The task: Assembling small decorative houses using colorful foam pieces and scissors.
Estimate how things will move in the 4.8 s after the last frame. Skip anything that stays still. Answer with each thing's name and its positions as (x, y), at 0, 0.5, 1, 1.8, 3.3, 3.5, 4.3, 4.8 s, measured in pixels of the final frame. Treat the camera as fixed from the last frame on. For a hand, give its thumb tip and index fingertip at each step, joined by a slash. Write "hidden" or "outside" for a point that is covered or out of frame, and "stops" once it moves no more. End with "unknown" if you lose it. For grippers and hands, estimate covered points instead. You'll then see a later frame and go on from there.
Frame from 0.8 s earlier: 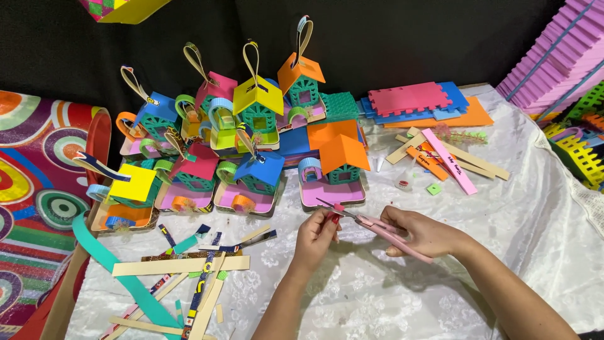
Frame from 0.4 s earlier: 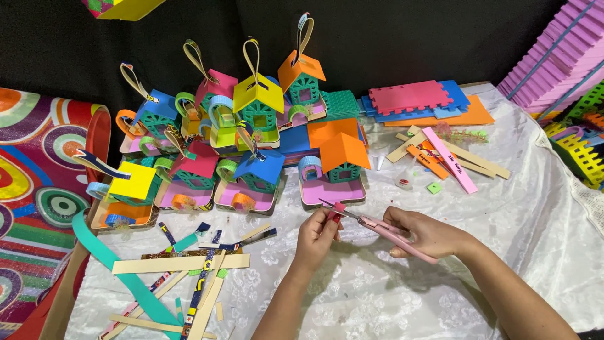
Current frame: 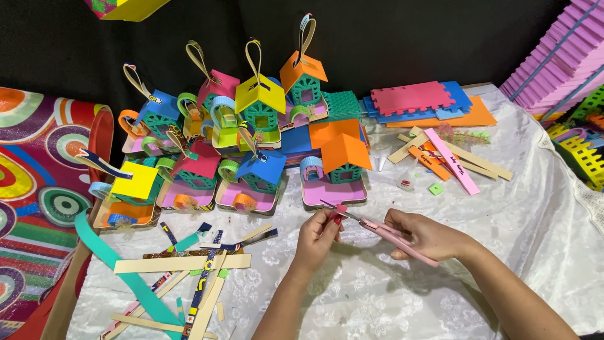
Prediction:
pink-handled scissors: (378, 229) (380, 229) (383, 231) (402, 223) (410, 205) stops
pinkish-red foam strip: (339, 213) (340, 214) (342, 215) (331, 247) (291, 217) (295, 216) (294, 195) (324, 191)
left hand: (335, 220)/(343, 219) (337, 221)/(344, 219) (341, 222)/(347, 220) (338, 228)/(345, 226) (270, 205)/(278, 192) (276, 203)/(280, 191) (275, 199)/(271, 187) (316, 206)/(314, 196)
right hand: (388, 257)/(393, 238) (387, 258)/(399, 236) (389, 260)/(402, 237) (400, 239)/(410, 226) (315, 192)/(312, 186) (304, 184)/(304, 183) (303, 199)/(299, 184) (333, 193)/(333, 182)

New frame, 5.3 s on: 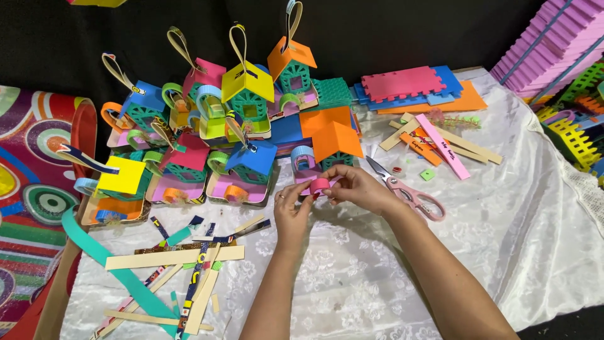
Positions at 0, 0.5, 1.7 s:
pinkish-red foam strip: (320, 185) (320, 187) (317, 198)
left hand: (315, 196)/(310, 183) (317, 199)/(311, 184) (326, 206)/(310, 182)
right hand: (324, 194)/(320, 182) (329, 193)/(323, 181) (323, 201)/(322, 194)

